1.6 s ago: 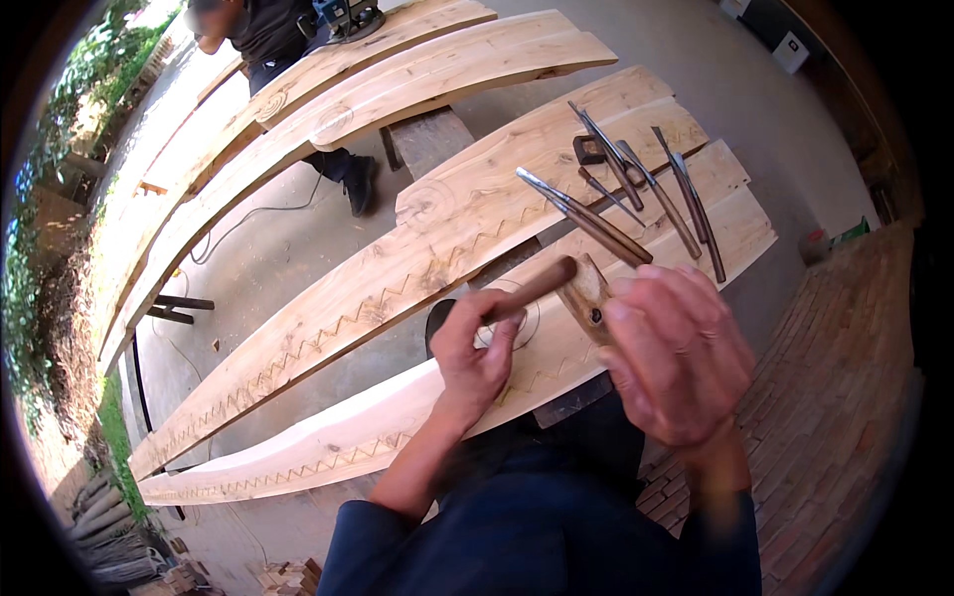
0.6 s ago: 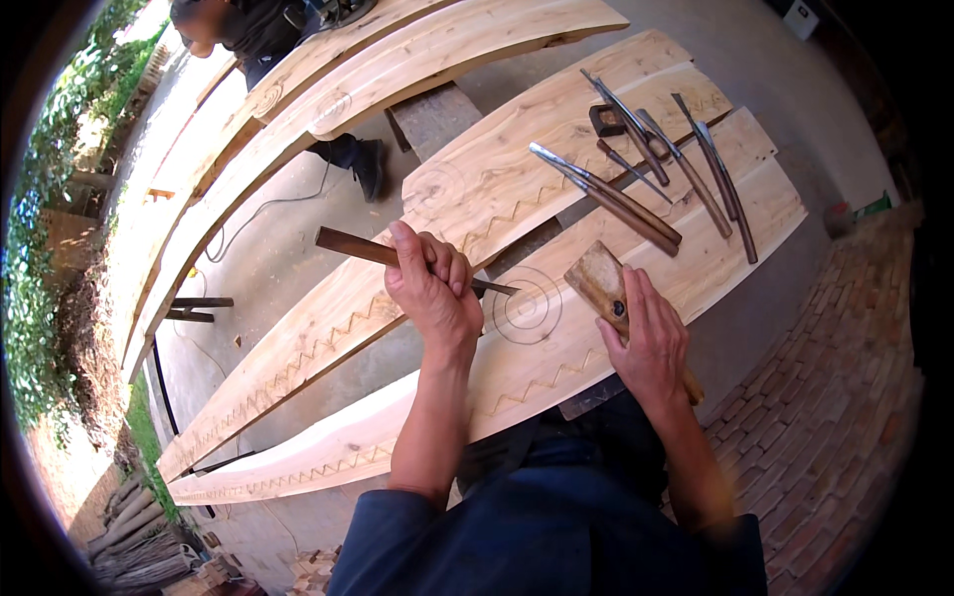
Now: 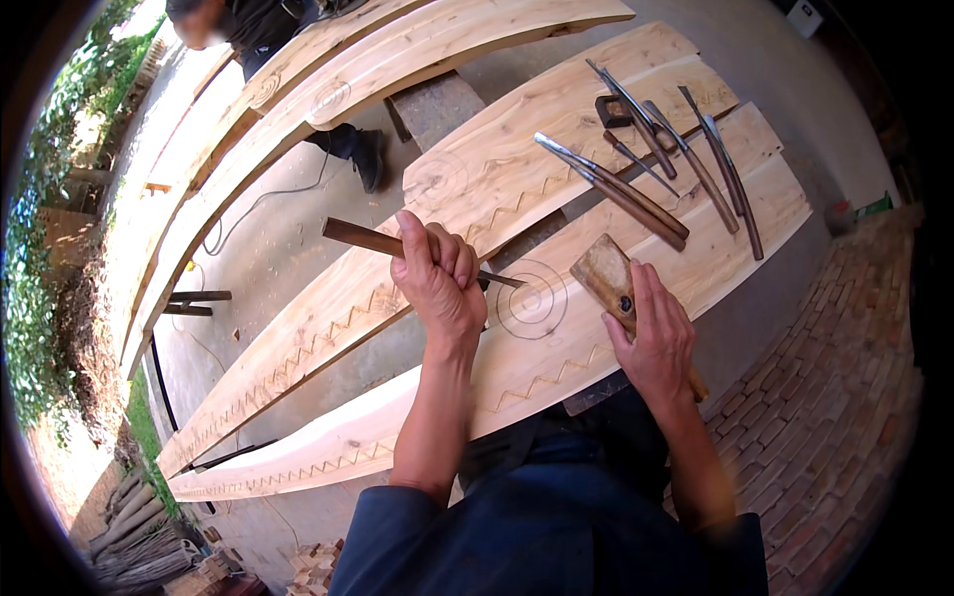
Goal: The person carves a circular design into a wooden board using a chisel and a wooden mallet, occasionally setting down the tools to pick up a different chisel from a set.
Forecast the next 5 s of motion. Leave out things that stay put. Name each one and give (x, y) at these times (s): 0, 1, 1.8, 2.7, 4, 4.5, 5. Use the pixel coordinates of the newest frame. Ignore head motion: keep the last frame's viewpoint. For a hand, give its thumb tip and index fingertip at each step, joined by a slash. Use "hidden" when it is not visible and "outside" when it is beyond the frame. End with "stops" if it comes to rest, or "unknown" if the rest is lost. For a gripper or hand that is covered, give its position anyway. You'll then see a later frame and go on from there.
wooden mallet: (626, 305) (659, 222) (655, 118) (650, 266) (637, 273) (647, 239) (757, 68)
dark-handled wide chisel: (425, 255) (475, 225) (494, 230) (455, 231) (535, 213) (524, 227) (526, 229)
left hand: (394, 213)/(426, 266) (509, 192)/(497, 236) (523, 205)/(507, 251) (464, 183)/(462, 233) (576, 197)/(549, 239) (568, 208)/(535, 251) (565, 213)/(532, 253)
right hand: (614, 317)/(640, 261) (654, 215)/(630, 188) (572, 40)/outside (624, 269)/(635, 247) (615, 276)/(624, 260) (632, 248)/(646, 210) (668, 54)/outside

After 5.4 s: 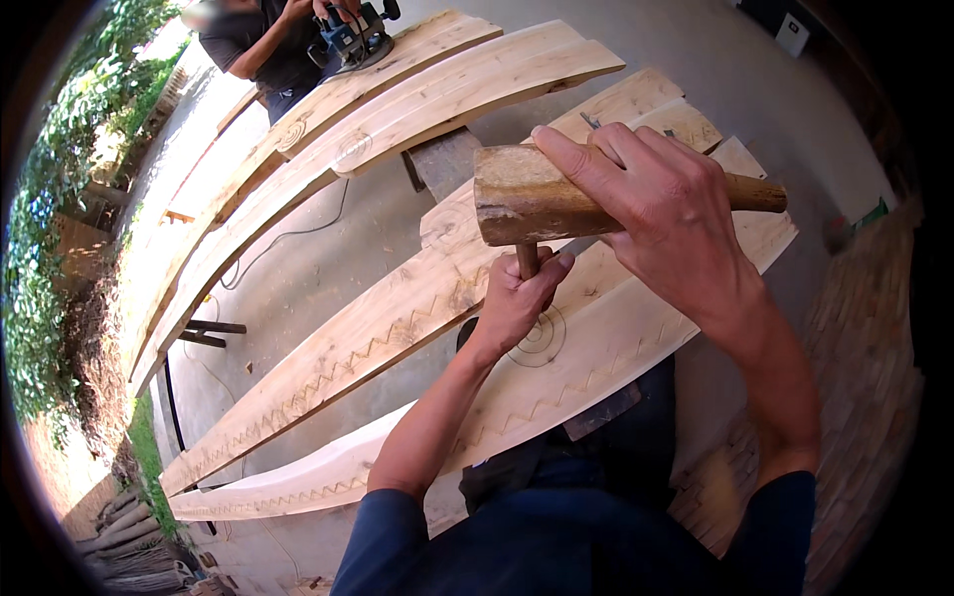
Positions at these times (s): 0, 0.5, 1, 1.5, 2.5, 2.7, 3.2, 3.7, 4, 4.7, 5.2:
wooden mallet: (589, 194) (701, 118) (620, 161) (769, 153) (608, 310) (609, 309) (608, 308) (609, 309) (609, 310) (759, 160) (659, 170)
dark-handled wide chisel: (529, 268) (532, 279) (534, 280) (534, 278) (465, 303) (470, 304) (482, 318) (478, 294) (489, 297) (563, 264) (561, 289)
left hand: (563, 256)/(546, 290) (567, 258)/(541, 297) (569, 258)/(544, 296) (565, 258)/(541, 298) (476, 272)/(470, 316) (486, 276)/(478, 317) (514, 299)/(494, 334) (504, 264)/(486, 311) (525, 269)/(503, 314) (603, 261)/(574, 298) (599, 282)/(565, 309)
right hand: (615, 200)/(551, 132) (650, 174)/(640, 109) (649, 161)/(637, 95) (665, 170)/(687, 117) (595, 324)/(602, 302) (598, 322)/(603, 304) (597, 322)/(604, 302) (598, 322)/(604, 302) (598, 321)/(605, 303) (732, 172)/(731, 131) (696, 187)/(682, 109)

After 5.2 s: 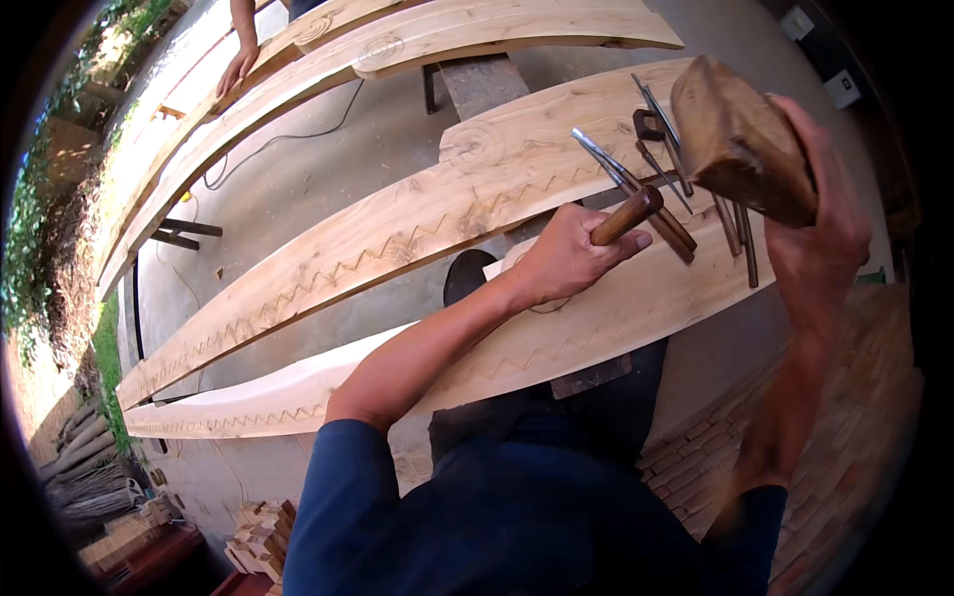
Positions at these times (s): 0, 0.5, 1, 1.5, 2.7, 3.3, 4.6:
wooden mallet: (753, 152) (875, 260) (705, 296) (664, 296) (824, 303) (741, 232) (654, 299)
dark-handled wide chisel: (604, 235) (622, 239) (495, 231) (504, 232) (626, 256) (628, 258) (559, 227)
left hand: (645, 240)/(602, 258) (658, 240)/(616, 258) (506, 167)/(503, 225) (492, 162)/(490, 227) (670, 223)/(636, 250) (674, 228)/(644, 254) (607, 206)/(576, 245)
right hand: (778, 182)/(794, 110) (798, 211)/(824, 161) (679, 291)/(684, 280) (639, 294)/(647, 285) (790, 287)/(820, 261) (753, 264)/(781, 220) (631, 321)/(646, 301)

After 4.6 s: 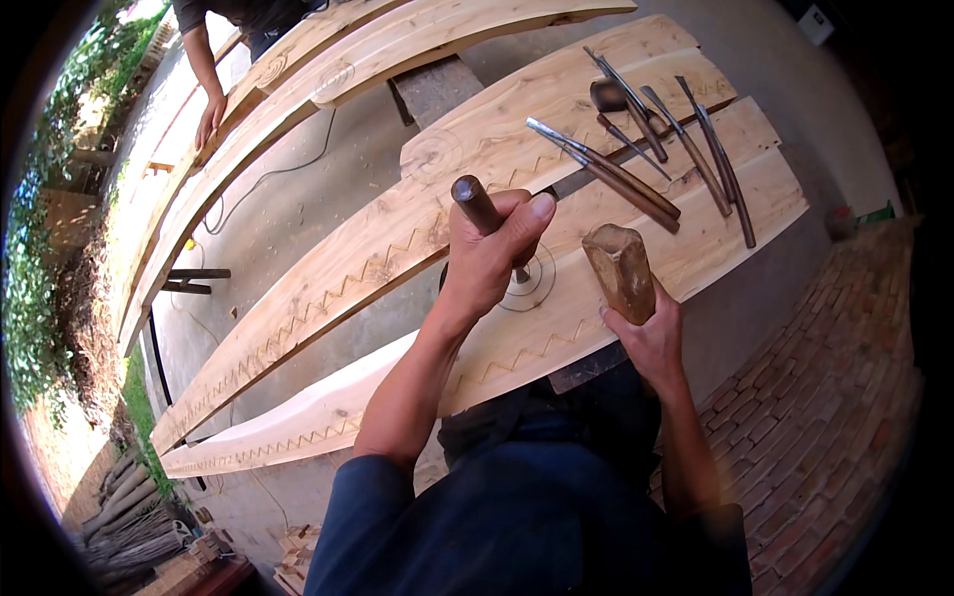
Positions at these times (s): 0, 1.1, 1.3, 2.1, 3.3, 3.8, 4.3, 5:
wooden mallet: (626, 280) (791, 275) (633, 245) (704, 219) (597, 289) stops
dark-handled wide chisel: (495, 231) (522, 303) (523, 304) (542, 273) (671, 349) (720, 202) (711, 196) (717, 220)
left hand: (540, 198)/(519, 244) (621, 277)/(560, 288) (621, 275)/(561, 287) (612, 251)/(562, 277) (668, 469)/(684, 415) (603, 345)/(601, 328) (560, 323)/(555, 317) (558, 322)/(554, 315)
right hand: (610, 306)/(624, 282) (756, 253)/(792, 176) (716, 261)/(734, 191) (673, 256)/(706, 193) (666, 315)/(639, 336) (705, 199)/(713, 204) (703, 195)/(709, 200) (652, 191)/(653, 196)

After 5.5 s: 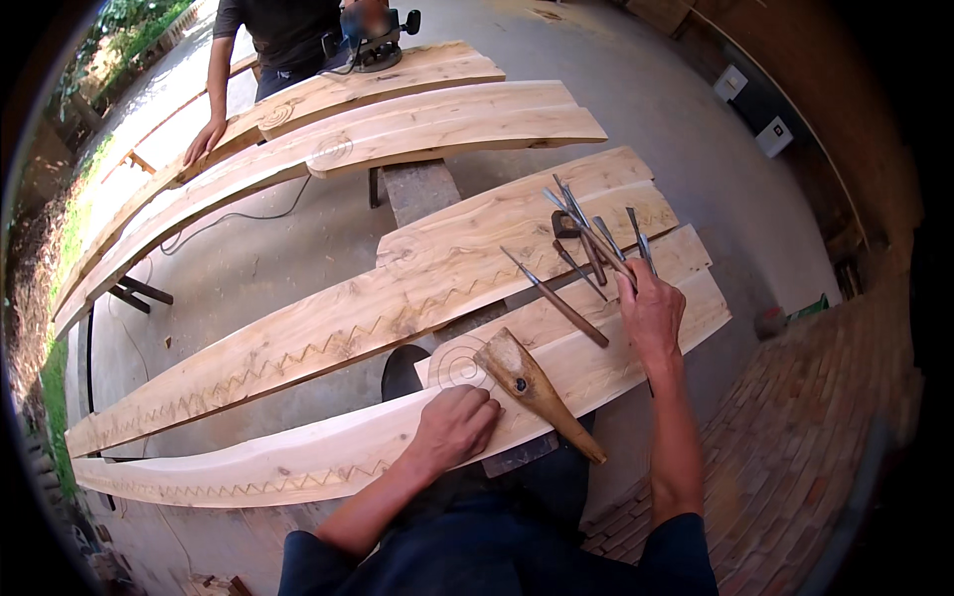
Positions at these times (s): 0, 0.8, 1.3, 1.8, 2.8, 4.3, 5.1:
wooden mallet: (534, 387) (534, 387) (527, 382) (521, 376) (551, 383) (592, 305) (584, 313)
dark-handled narrow gouge chisel: (604, 249) (614, 193) (477, 343) (382, 339) (436, 319) (471, 335) (467, 350)
left hand: (496, 413)/(495, 408) (495, 413)/(496, 407) (466, 396)/(453, 368) (421, 345)/(399, 336) (477, 307)/(451, 345) (516, 338)/(473, 360) (512, 341)/(484, 361)
right hand: (618, 277)/(626, 270) (622, 166)/(621, 173) (464, 345)/(487, 326) (512, 385)/(536, 335) (539, 403)/(541, 372) (575, 344)/(600, 296) (604, 305)/(594, 250)

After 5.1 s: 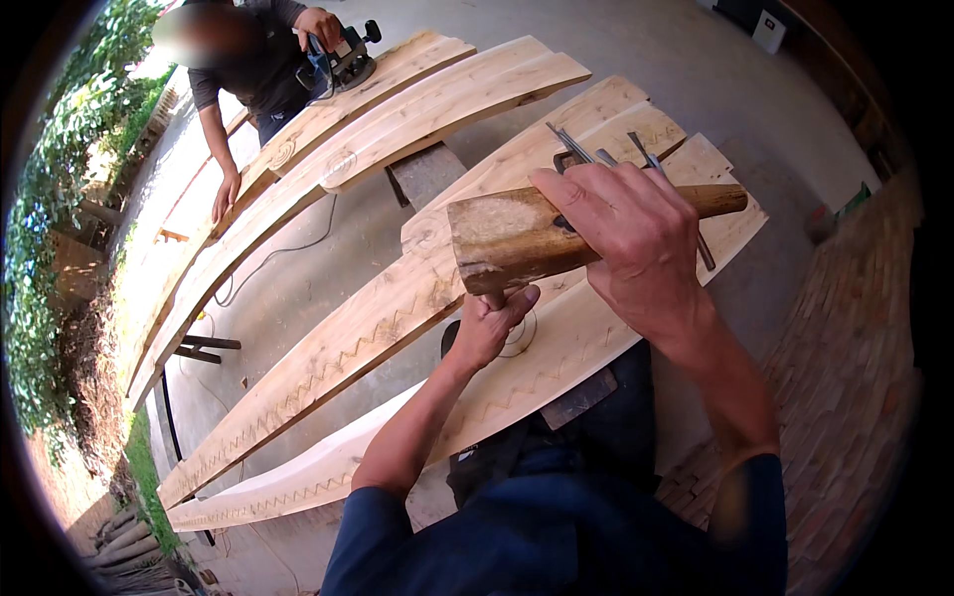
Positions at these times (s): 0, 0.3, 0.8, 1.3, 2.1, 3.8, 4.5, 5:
wooden mallet: (559, 231) (618, 257) (590, 306) (615, 158) (615, 102) (588, 314) stops
dark-handled narrow gouge chisel: (495, 304) (442, 323) (444, 330) (459, 308) (453, 309) (428, 341) stops
left hand: (534, 285)/(513, 311) (444, 282)/(457, 321) (434, 286)/(453, 329) (473, 265)/(474, 312) (457, 265)/(473, 308) (400, 306)/(425, 346) (393, 318)/(423, 353) (394, 319)/(424, 354)
right hand: (595, 223)/(556, 170) (589, 293)/(603, 255) (579, 336)/(589, 303) (593, 217)/(610, 161) (520, 161)/(534, 32) (574, 331)/(579, 301) stops

